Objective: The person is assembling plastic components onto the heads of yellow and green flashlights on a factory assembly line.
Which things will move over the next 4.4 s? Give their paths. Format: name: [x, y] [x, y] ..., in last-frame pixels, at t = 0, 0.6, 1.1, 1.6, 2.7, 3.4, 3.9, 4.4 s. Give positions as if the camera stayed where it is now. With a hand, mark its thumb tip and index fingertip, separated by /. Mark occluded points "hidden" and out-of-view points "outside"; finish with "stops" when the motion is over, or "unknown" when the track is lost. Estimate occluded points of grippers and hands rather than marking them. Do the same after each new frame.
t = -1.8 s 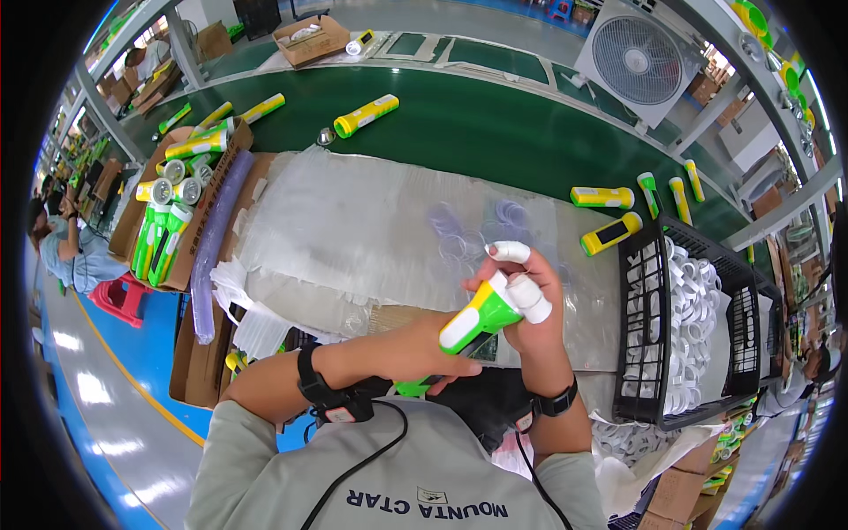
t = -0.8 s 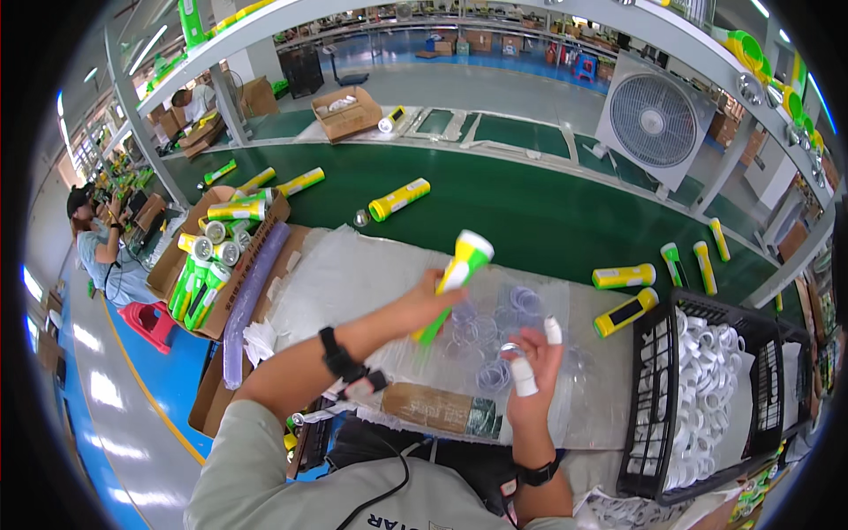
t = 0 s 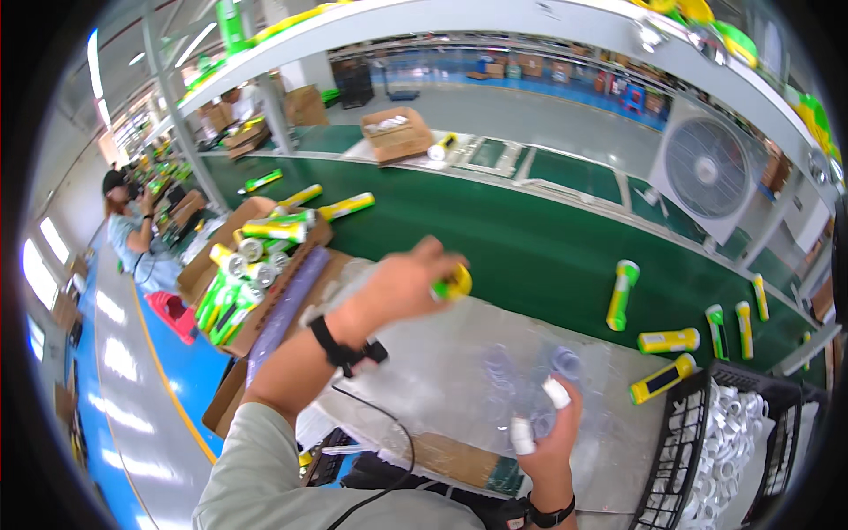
yellow and green flashlight: [450, 282] hidden hidden [455, 446] [457, 439] [459, 441] [460, 445] [454, 441]
left hand: [444, 300]/[461, 264] [456, 467]/[466, 406] [450, 462]/[472, 439] [445, 458]/[458, 446] [457, 473]/[473, 420] [457, 467]/[470, 425] [457, 468]/[475, 428] [456, 469]/[472, 420]
right hand: [514, 417]/[550, 380] [407, 444]/[404, 414] [417, 440]/[415, 411] [565, 435]/[581, 415] [473, 467]/[474, 461] [503, 480]/[498, 471] [496, 483]/[485, 469] [464, 474]/[454, 451]

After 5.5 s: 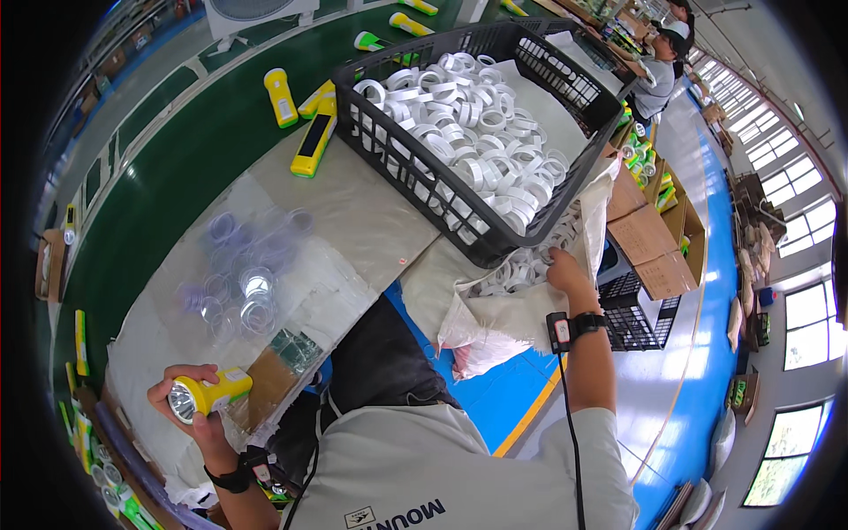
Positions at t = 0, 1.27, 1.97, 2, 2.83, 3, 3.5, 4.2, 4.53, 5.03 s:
yellow and green flashlight: [212, 392] [216, 395] [205, 402] [204, 402] [205, 400] [213, 394] [217, 386] [220, 391] [219, 376] [240, 389]
white plastic ring: hidden hidden [361, 265] [359, 261] [361, 224] [368, 218] [212, 358] [211, 384] [211, 364] [242, 372]
clear plastic lens: [182, 401] [216, 393] [202, 404] [203, 404] [204, 401] [212, 393] [217, 383] [216, 379] [213, 361] hidden
left hand: [200, 419]/[170, 376] [251, 408]/[195, 375] [231, 418]/[186, 385] [232, 417]/[187, 385] [233, 414]/[189, 380] [241, 409]/[196, 372] [256, 392]/[169, 358] [246, 404]/[220, 372] [245, 394]/[221, 368] [250, 407]/[231, 381]
right hand: [553, 266]/[550, 251] [587, 231]/[583, 216] [357, 279]/[374, 257] [353, 274]/[374, 255] [371, 239]/[360, 204] [372, 236]/[352, 191] [245, 363]/[162, 306] [237, 393]/[179, 363] [240, 393]/[196, 351] [245, 376]/[214, 359]

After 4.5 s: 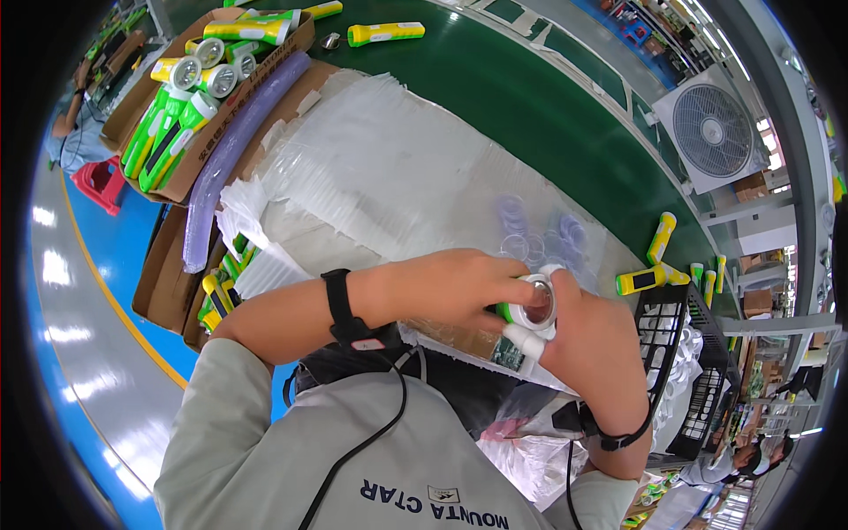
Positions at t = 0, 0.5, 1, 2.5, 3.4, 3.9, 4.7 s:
yellow and green flashlight: [517, 307] [520, 336] [532, 322] [525, 338] [484, 361] [491, 137] [679, 246]
yellow and green flashlight: [386, 33] [386, 33] [386, 33] [386, 33] [386, 33] [386, 33] [445, 43]
white plastic ring: [534, 302] [538, 335] [551, 314] [568, 331] [532, 350] [507, 99] [685, 226]
clear plastic lens: [535, 302] hidden hidden hidden [575, 368] hidden hidden
left hand: [501, 336]/[532, 314] [500, 350]/[533, 334] [503, 341]/[535, 328] [480, 367]/[523, 326] [484, 412]/[516, 363] [501, 160]/[489, 131] [422, 45]/[437, 16]
right hand: [517, 340]/[536, 278] [512, 327]/[534, 300] [505, 335]/[541, 296] [532, 357]/[554, 315] [585, 403]/[614, 327] [536, 335]/[567, 310] [520, 347]/[537, 334]

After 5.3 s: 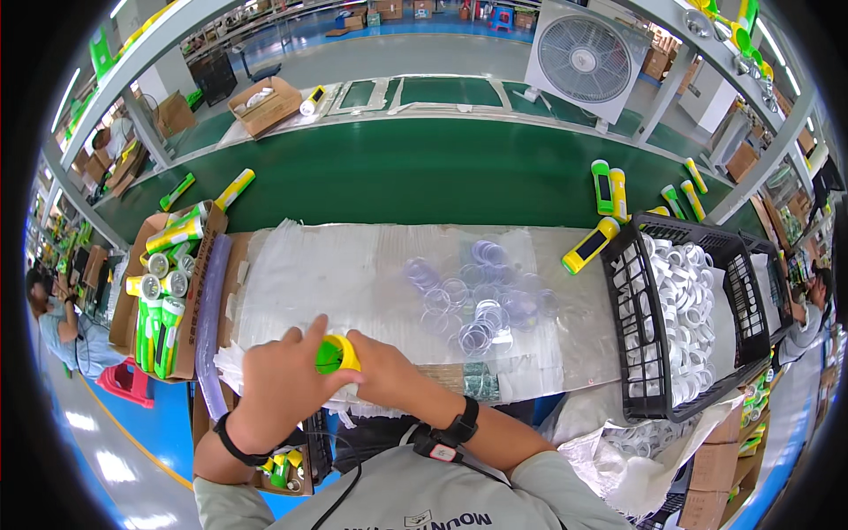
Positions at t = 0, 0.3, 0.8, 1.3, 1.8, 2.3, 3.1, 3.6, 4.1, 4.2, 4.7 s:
yellow and green flashlight: [338, 354] [352, 350] [378, 374] [380, 374] [383, 370] [397, 364] [394, 369] [380, 376] [396, 373] [393, 375] [384, 372]
clear plastic lens: hidden hidden hidden [499, 314] [389, 365] [405, 361] [399, 368] [380, 376] [365, 357] [361, 360] [372, 370]
left hand: [354, 383]/[321, 327] [399, 401]/[407, 379] [377, 379]/[389, 365] [394, 384]/[398, 348] [408, 393]/[395, 330] [419, 396]/[393, 346] [423, 404]/[386, 346] [400, 404]/[381, 358] [366, 378]/[363, 332] [364, 379]/[359, 332] [383, 397]/[366, 345]
right hand: [349, 378]/[342, 345] [349, 383]/[346, 359] [387, 383]/[377, 360] [497, 325]/[503, 311] [423, 388]/[422, 382] [432, 382]/[423, 370] [420, 393]/[407, 373] [421, 427]/[413, 381] [682, 433]/[687, 426] [672, 445]/[681, 435] [656, 453]/[665, 443]

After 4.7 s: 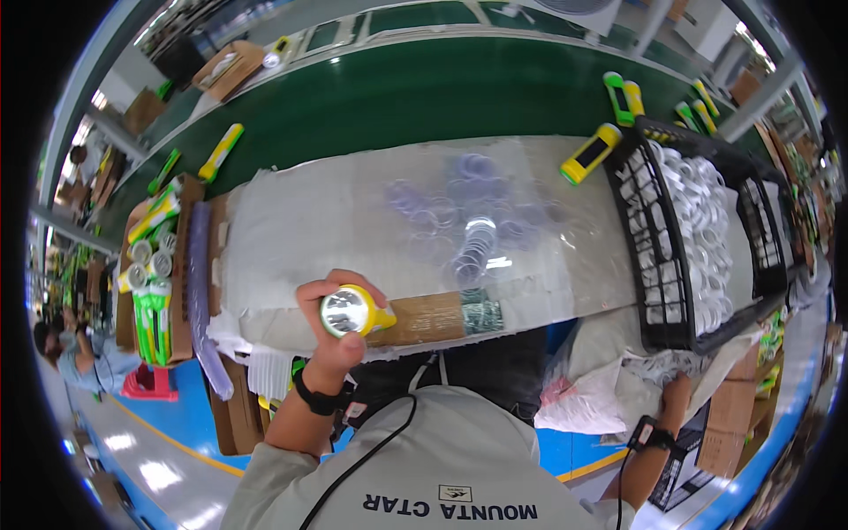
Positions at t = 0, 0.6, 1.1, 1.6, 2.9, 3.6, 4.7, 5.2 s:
yellow and green flashlight: [355, 313] [366, 316] [395, 314] [430, 302] [488, 273] [473, 276] [476, 314] [322, 149]
white plastic ring: hidden [607, 308] [596, 272] [455, 292] [502, 273] [489, 278] [510, 289] [328, 121]
clear plastic lens: [343, 313] [346, 316] [355, 316] [383, 307] hidden hidden [488, 291] hidden
left hand: [358, 342]/[335, 285] [364, 346]/[334, 287] [394, 340]/[321, 282] [412, 328]/[333, 270] [396, 345]/[400, 315] [398, 338]/[400, 306] [449, 350]/[433, 287] [336, 170]/[316, 150]
right hand: [673, 381]/[681, 370] [603, 304]/[604, 288] [569, 292]/[586, 250] [403, 334]/[342, 253] [388, 332]/[389, 283] [396, 322]/[391, 276] [480, 302]/[454, 241] [519, 280]/[532, 243]

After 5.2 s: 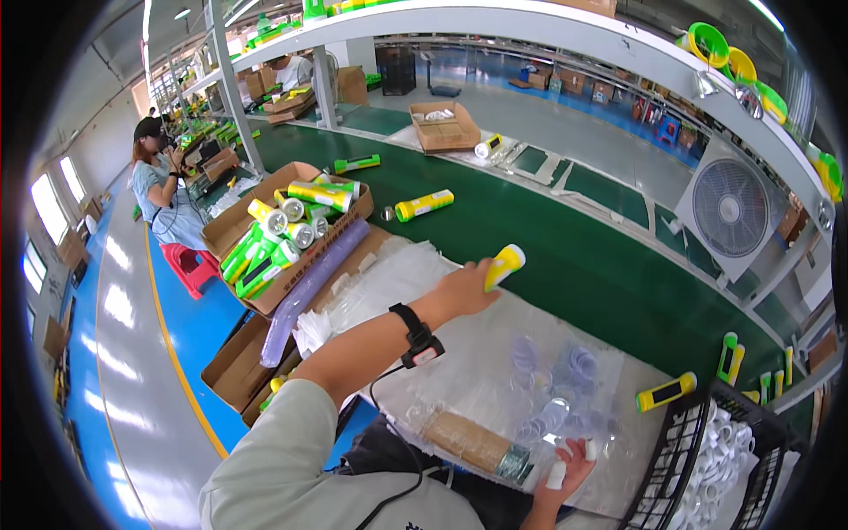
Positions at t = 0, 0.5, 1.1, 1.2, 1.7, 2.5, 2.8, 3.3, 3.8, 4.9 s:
yellow and green flashlight: [497, 272] [732, 324] stops
yellow and green flashlight: [424, 205] [428, 206] [497, 337] [471, 395] [442, 379] [450, 410] [463, 417] [489, 430] [479, 427] [478, 431]
white plastic ring: [514, 254] [735, 308] stops
clear plastic lens: hidden hidden hidden hidden hidden hidden hidden [619, 423] [493, 430] [483, 433]
left hand: [496, 296]/[492, 269] [407, 221]/[405, 202] [458, 339]/[488, 305] [458, 427]/[496, 380] [442, 438]/[460, 436] [452, 416]/[478, 399] [472, 444]/[496, 444] [491, 438]/[515, 417] [480, 454]/[501, 412] [474, 462]/[501, 420]
right hand: [560, 460]/[586, 439] [554, 465]/[566, 455] [506, 434]/[539, 415] [464, 411]/[490, 380] [425, 405]/[450, 383] [436, 418]/[439, 388] [482, 436]/[492, 414] [612, 425]/[627, 414] [501, 468]/[502, 456] [481, 465]/[483, 437]

